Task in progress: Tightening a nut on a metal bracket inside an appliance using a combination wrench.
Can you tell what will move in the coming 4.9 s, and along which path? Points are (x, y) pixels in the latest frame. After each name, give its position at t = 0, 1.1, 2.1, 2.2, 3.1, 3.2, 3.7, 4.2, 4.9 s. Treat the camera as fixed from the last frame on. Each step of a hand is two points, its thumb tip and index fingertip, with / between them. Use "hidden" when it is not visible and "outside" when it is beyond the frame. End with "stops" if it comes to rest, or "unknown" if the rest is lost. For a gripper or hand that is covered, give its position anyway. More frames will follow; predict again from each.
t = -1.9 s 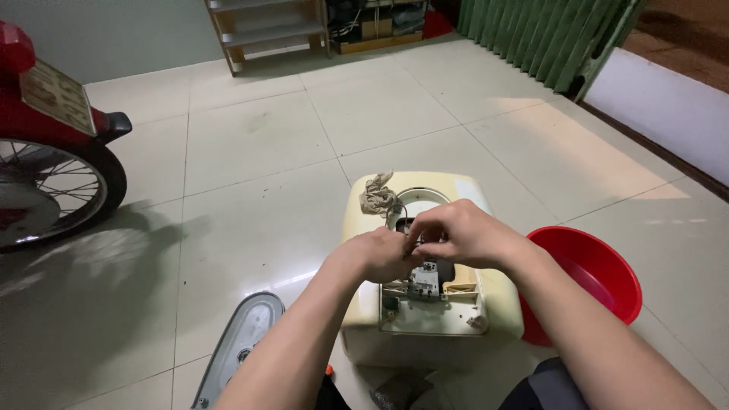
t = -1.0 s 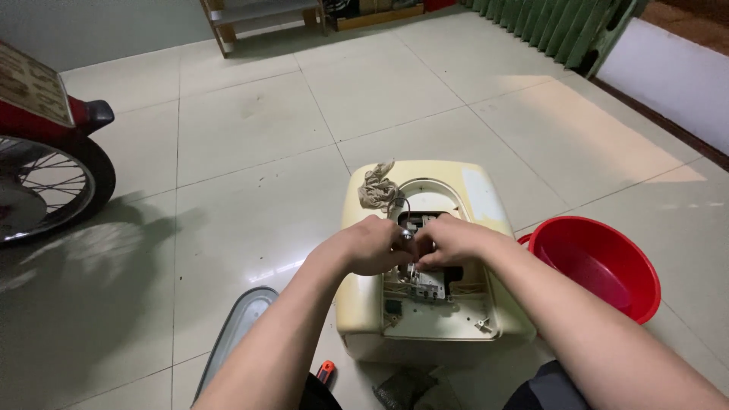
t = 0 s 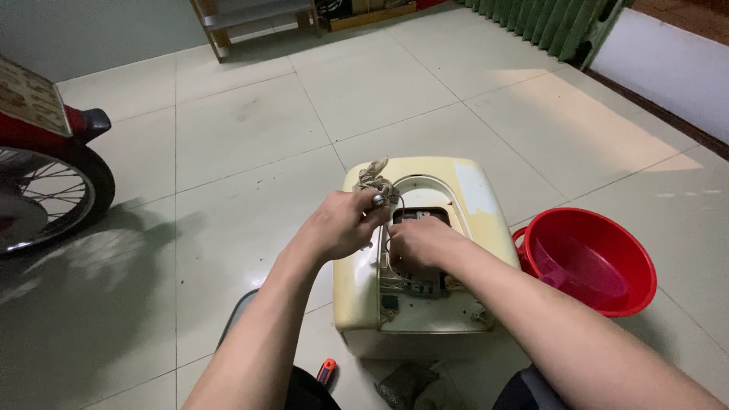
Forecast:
silver combination wrench: (375, 202) (382, 208) (383, 213) (384, 213) (399, 229) (405, 231) (408, 235) stops
left hand: (386, 214)/(374, 225) (393, 218)/(376, 230) (391, 224)/(378, 232) (391, 224)/(379, 233) (399, 239)/(390, 246) (403, 243)/(394, 249) (405, 246)/(402, 252) stops
right hand: (401, 266)/(402, 266) (431, 288)/(438, 268) (430, 262)/(430, 254) (431, 256)/(430, 250) (430, 248)/(427, 235) (429, 250)/(425, 235) stops

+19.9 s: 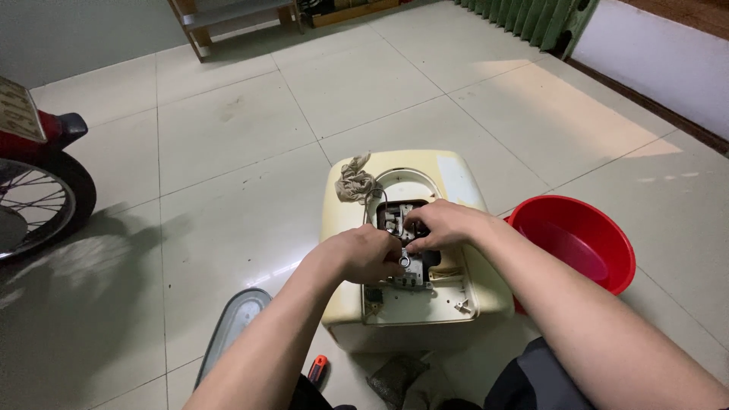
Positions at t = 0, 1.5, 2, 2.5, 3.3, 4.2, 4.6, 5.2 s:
silver combination wrench: (401, 261) (367, 268) (359, 244) (383, 216) (396, 224) (391, 214) (386, 211) (393, 196)
left hand: (398, 269)/(387, 272) (393, 251)/(379, 263) (384, 224)/(371, 234) (382, 222)/(372, 235) (394, 230)/(386, 243) (374, 215)/(364, 233) (375, 213)/(371, 228) (373, 183)/(364, 190)
right hand: (410, 249)/(407, 229) (409, 248)/(405, 229) (409, 241)/(407, 225) (404, 218)/(394, 194) (388, 252)/(392, 228) (398, 221)/(404, 226) (392, 223)/(393, 227) (398, 201)/(412, 219)

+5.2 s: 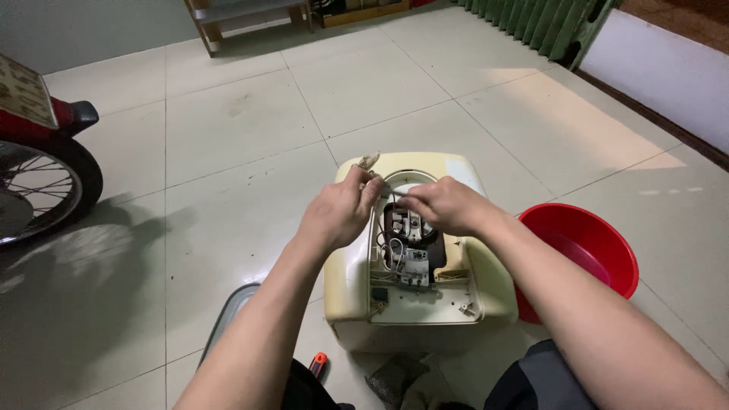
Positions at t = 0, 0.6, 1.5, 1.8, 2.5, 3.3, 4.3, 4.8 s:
silver combination wrench: (401, 195) (418, 190) (417, 189) (419, 183) (408, 199) (339, 133) stops
left hand: (382, 180)/(372, 188) (409, 257)/(408, 226) (395, 246)/(395, 222) (398, 200)/(389, 184) (387, 203)/(385, 195) (334, 166)/(345, 172) (345, 147)/(357, 174) (347, 147)/(358, 174)
right hand: (406, 200)/(419, 219) (418, 195)/(443, 216) (420, 195)/(445, 217) (420, 191)/(445, 215) (416, 204)/(441, 221) (389, 205)/(396, 169) (385, 249)/(385, 238) (390, 248)/(391, 236)

